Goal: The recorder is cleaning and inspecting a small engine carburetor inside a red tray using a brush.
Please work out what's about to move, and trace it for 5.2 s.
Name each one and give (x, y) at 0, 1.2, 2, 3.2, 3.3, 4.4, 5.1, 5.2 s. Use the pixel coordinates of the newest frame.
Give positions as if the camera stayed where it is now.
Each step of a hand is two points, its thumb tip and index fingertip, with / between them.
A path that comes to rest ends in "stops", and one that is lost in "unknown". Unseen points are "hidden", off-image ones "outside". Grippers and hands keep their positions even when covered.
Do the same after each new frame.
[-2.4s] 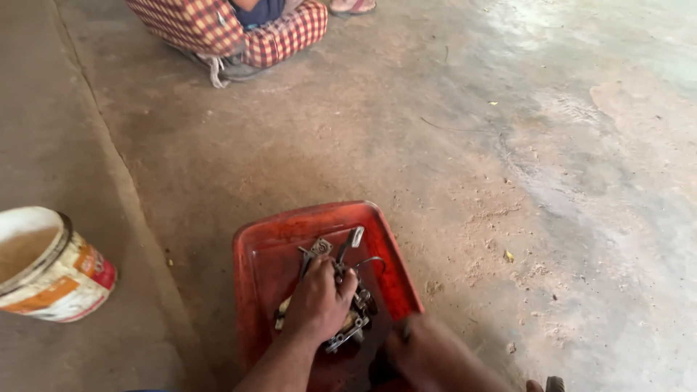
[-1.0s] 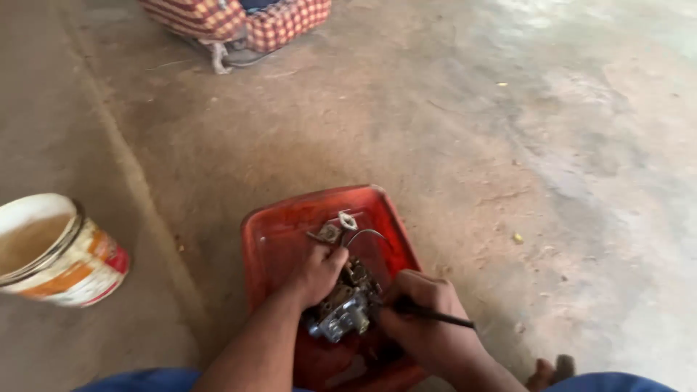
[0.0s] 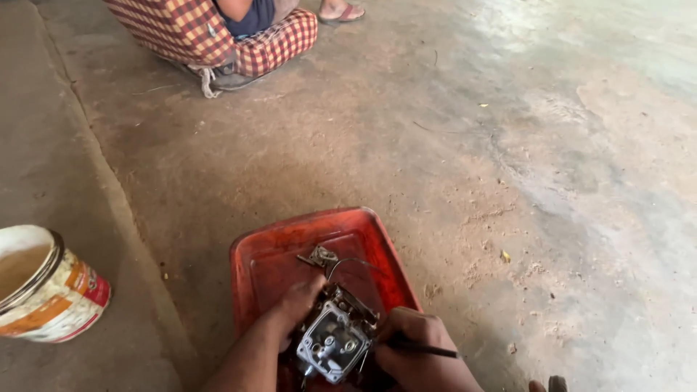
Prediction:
thin black-handled brush: (408, 346) (403, 340) (395, 337) (391, 338) (391, 332) (404, 262) (429, 268) (431, 268)
left hand: (322, 279)/(334, 298) (319, 275)/(328, 300) (316, 276)/(321, 300) (318, 272)/(328, 293) (317, 274)/(330, 296) (344, 284)/(337, 292) (336, 272)/(329, 289) (329, 274)/(325, 291)
right hand: (381, 351)/(385, 342) (376, 340)/(381, 338) (370, 342)/(372, 336) (365, 342)/(370, 334) (364, 339)/(373, 332) (371, 250)/(375, 292) (403, 253)/(407, 291) (403, 256)/(409, 292)

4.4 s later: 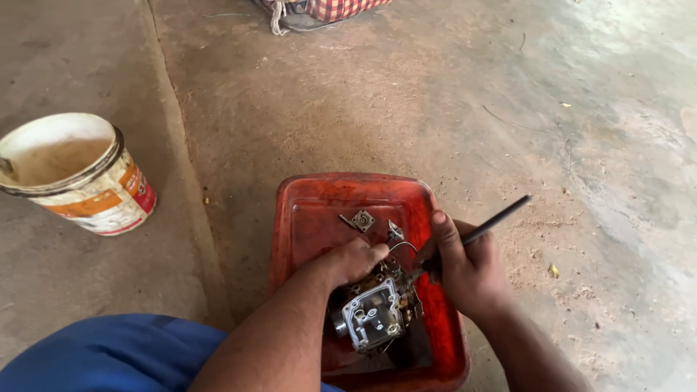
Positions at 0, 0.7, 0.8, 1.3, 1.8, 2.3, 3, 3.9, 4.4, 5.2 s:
metal carburetor: (374, 308) (372, 285) (375, 282) (365, 278) (362, 275) (369, 271) (374, 276) (380, 286) stops
thin black-handled brush: (470, 236) (491, 250) (493, 251) (468, 275) (448, 269) (430, 263) (454, 290) (453, 293) (470, 291) (463, 289)
left hand: (384, 248)/(372, 255) (387, 232)/(375, 248) (379, 232)/(370, 249) (391, 235)/(362, 252) (379, 266)/(362, 208) (372, 266)/(351, 228) (386, 264)/(362, 236) (368, 322)/(356, 231) (370, 325)/(357, 239) (353, 302)/(353, 241)
right hand: (438, 215)/(427, 260) (467, 228)/(460, 268) (466, 231)/(462, 270) (438, 278)/(453, 306) (407, 345)/(388, 331) (410, 308)/(400, 274) (430, 275)/(423, 296) (416, 286)/(413, 283) (428, 292)/(422, 292) (422, 286)/(414, 285)

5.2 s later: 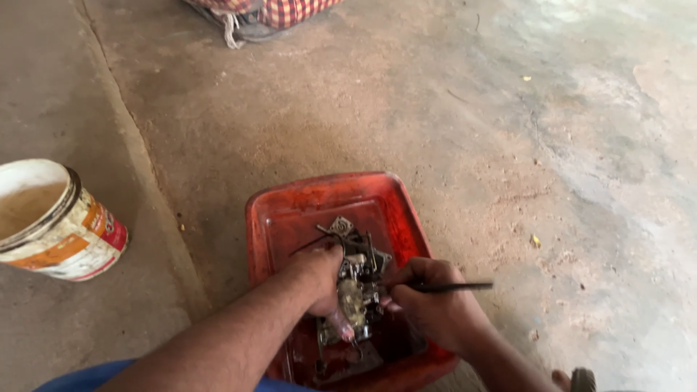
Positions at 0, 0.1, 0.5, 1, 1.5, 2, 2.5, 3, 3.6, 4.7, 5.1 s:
thin black-handled brush: (436, 287) (434, 294) (423, 344) (441, 344) (441, 340) (450, 339) (444, 339) (450, 313) (455, 323) (436, 328) (430, 330)
left hand: (333, 317)/(327, 255) (345, 332)/(326, 256) (351, 338)/(329, 252) (353, 334)/(330, 255) (358, 336)/(327, 258) (357, 335)/(330, 259) (358, 340)/(330, 252) (363, 338)/(340, 246) (354, 332)/(337, 243) (354, 327)/(350, 258) (351, 330)/(341, 260)
right hand: (395, 291)/(388, 291) (398, 310)/(395, 311) (384, 342)/(386, 331) (402, 328)/(408, 331) (408, 323)/(408, 327) (408, 325)/(404, 329) (396, 329)/(398, 325) (407, 315)/(407, 314) (415, 318)/(410, 317) (398, 343)/(391, 337) (399, 319)/(393, 319)

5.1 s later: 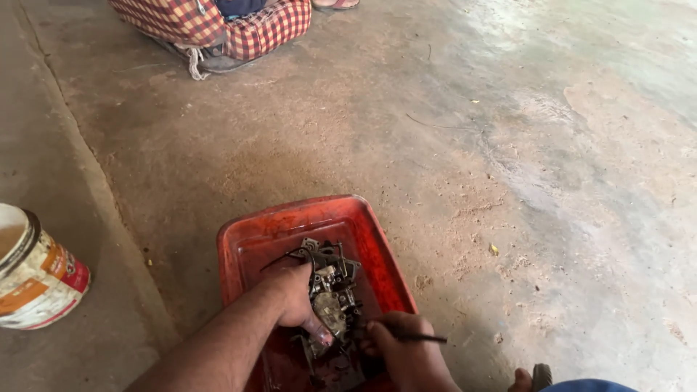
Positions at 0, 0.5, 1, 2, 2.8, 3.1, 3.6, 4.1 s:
thin black-handled brush: (401, 335) (413, 333) (421, 328) (412, 336) (412, 320) (414, 316) (416, 325) (413, 322)
right hand: (371, 328)/(366, 329) (382, 316)/(376, 323) (389, 311)/(384, 321) (376, 323)/(371, 333) (374, 317)/(370, 328) (384, 308)/(379, 317) (367, 319)/(367, 331) (374, 319)/(370, 326)

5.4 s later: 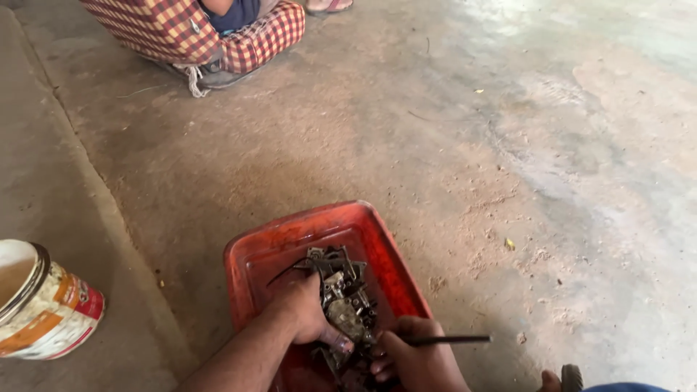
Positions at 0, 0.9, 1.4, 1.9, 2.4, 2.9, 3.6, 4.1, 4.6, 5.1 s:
thin black-handled brush: (431, 341) (437, 319) (432, 308) (416, 313) (424, 312) (433, 308) (431, 305) (425, 304) (433, 299) (434, 301)
left hand: (344, 352)/(324, 276) (354, 346)/(331, 276) (357, 345)/(331, 277) (349, 347)/(325, 276) (352, 346)/(336, 270) (357, 345)/(336, 276) stops
right hand: (379, 333)/(381, 344) (394, 316)/(390, 323) (385, 327)/(388, 330) (379, 331)/(384, 335) (380, 316)/(385, 321) (392, 316)/(390, 323) (394, 313)/(403, 303) (393, 312)/(396, 314) (393, 306)/(393, 322) (388, 311)/(385, 326)

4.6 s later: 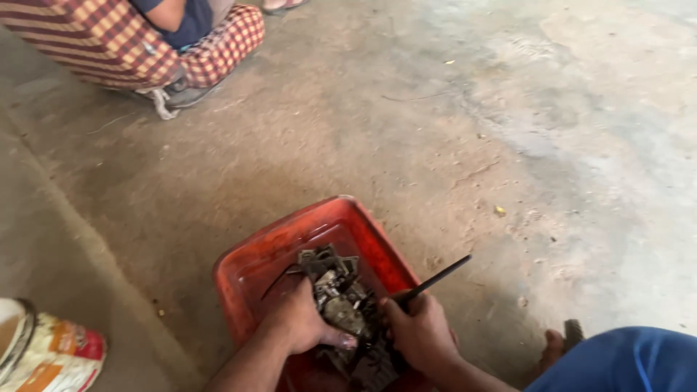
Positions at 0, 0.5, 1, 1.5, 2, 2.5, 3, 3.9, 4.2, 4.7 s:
metal carburetor: (341, 304) (339, 301) (327, 300) (328, 296) (331, 292) (334, 298) stops
thin black-handled brush: (423, 286) (423, 289) (414, 290) (413, 285) (407, 293) (408, 283) (408, 313) (411, 293) stops
left hand: (351, 345)/(320, 276) (351, 343)/(317, 277) (335, 341)/(320, 265) (331, 344)/(328, 271) (334, 343)/(332, 275) (343, 341)/(329, 264) (342, 340)/(310, 276) (346, 343)/(313, 281) stops
right hand: (384, 301)/(386, 316) (378, 306)/(378, 322) (376, 306)/(376, 326) (370, 300)/(367, 313) (366, 305)/(367, 305) (389, 290)/(390, 299) (369, 318)/(366, 316) (373, 315)/(375, 316) (372, 316)/(375, 315) (373, 321)/(373, 318)

